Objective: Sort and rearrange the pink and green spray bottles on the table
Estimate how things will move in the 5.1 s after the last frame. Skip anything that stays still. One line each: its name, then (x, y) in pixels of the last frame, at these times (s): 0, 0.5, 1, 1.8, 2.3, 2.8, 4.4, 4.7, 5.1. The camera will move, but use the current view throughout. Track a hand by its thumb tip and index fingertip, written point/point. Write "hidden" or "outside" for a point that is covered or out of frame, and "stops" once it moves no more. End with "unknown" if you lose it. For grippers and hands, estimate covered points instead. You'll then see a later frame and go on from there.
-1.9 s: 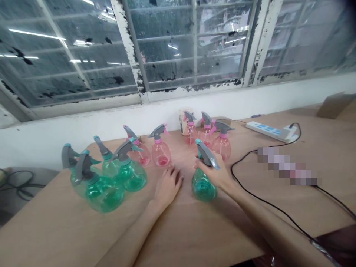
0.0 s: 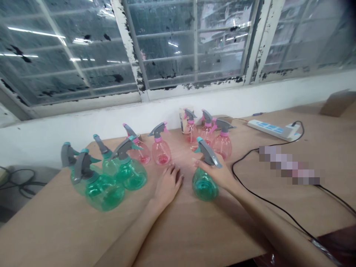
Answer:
green spray bottle: (205, 179) (205, 179) (206, 180) (204, 179) (204, 175) (152, 194) (111, 192) stops
left hand: (182, 175)/(180, 169) (182, 175)/(180, 169) (182, 175)/(179, 170) (177, 173)/(177, 171) (220, 233)/(218, 237) (213, 216)/(211, 216) (85, 195)/(73, 187) (78, 202)/(73, 193) unknown
right hand: (195, 162)/(192, 151) (194, 161)/(193, 149) (196, 164)/(196, 161) (199, 159)/(203, 145) (194, 179)/(206, 170) (144, 217)/(143, 184) (92, 225)/(124, 167) (112, 201)/(130, 162) (143, 121)/(147, 124)

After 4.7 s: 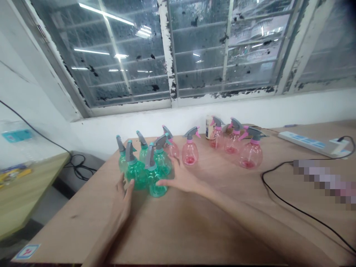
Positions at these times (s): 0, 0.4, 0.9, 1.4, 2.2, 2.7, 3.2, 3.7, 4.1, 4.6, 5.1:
pink spray bottle: (172, 148) (172, 148) (170, 144) (210, 101) (242, 178) (235, 178) (231, 175) (233, 175) (235, 177) stops
right hand: (159, 182)/(168, 155) (181, 122)/(182, 124) (163, 129)/(167, 127) (230, 59)/(229, 73) (246, 164)/(229, 150) (228, 168)/(226, 157) (229, 162)/(228, 160) (225, 162)/(224, 146) (228, 161)/(227, 149) (231, 157)/(232, 157) (232, 158)/(229, 152)

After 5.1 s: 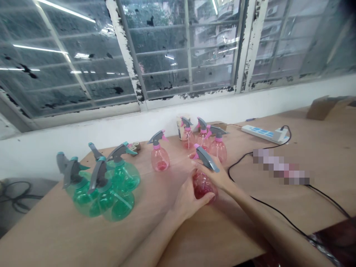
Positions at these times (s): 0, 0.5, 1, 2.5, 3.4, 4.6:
left hand: (211, 195)/(197, 168) (187, 176)/(188, 173) (191, 180)/(196, 181) (192, 181)/(193, 173) (191, 181)/(194, 174) (168, 165)/(153, 162)
right hand: (195, 163)/(192, 158) (192, 168)/(191, 156) (195, 166)/(199, 166) (198, 166)/(202, 167) (196, 168)/(195, 158) (194, 165)/(197, 158)

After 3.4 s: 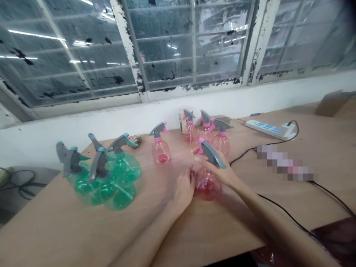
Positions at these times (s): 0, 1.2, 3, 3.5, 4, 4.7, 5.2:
pink spray bottle: (208, 179) (208, 177) hidden (156, 162) stops
pink spray bottle: (161, 148) (161, 148) (160, 224) (178, 201) (205, 186) (206, 171) (210, 169)
left hand: (191, 174)/(194, 167) (168, 158)/(154, 155) (179, 238)/(163, 195) (186, 209)/(164, 184) (207, 204)/(189, 180) (180, 171)/(180, 167) (183, 171)/(184, 173)

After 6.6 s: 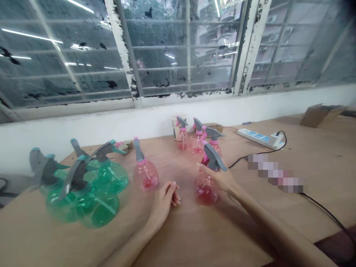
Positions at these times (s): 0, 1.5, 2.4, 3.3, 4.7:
left hand: (176, 183)/(179, 190) (179, 186)/(183, 196) (181, 187)/(183, 197) (182, 188)/(184, 198) (183, 190)/(183, 200)
right hand: (198, 164)/(202, 166) (197, 166)/(197, 157) (196, 169)/(195, 157) (197, 167)/(198, 154) (198, 169)/(197, 160)

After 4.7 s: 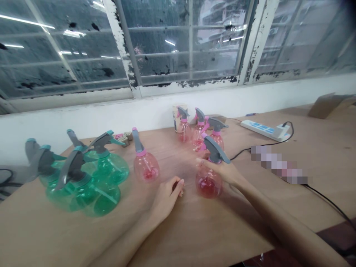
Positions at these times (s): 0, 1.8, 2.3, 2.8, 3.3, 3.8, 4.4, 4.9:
pink spray bottle: (146, 163) (146, 163) (146, 163) (146, 163) (146, 163) (146, 163) (137, 155) (133, 153)
pink spray bottle: (209, 177) (206, 177) (206, 177) (209, 180) (206, 180) (182, 164) (161, 153) (156, 152)
left hand: (183, 181)/(183, 191) (183, 181)/(183, 191) (183, 181)/(183, 191) (183, 181)/(183, 191) (183, 181)/(183, 192) (178, 180)/(180, 188) (160, 168)/(159, 173) (157, 167)/(155, 173)
right hand: (199, 161)/(198, 152) (195, 163)/(196, 149) (194, 165)/(196, 152) (198, 163)/(198, 158) (192, 164)/(194, 152) (171, 150)/(175, 147) (152, 139)/(158, 135) (147, 142)/(158, 130)

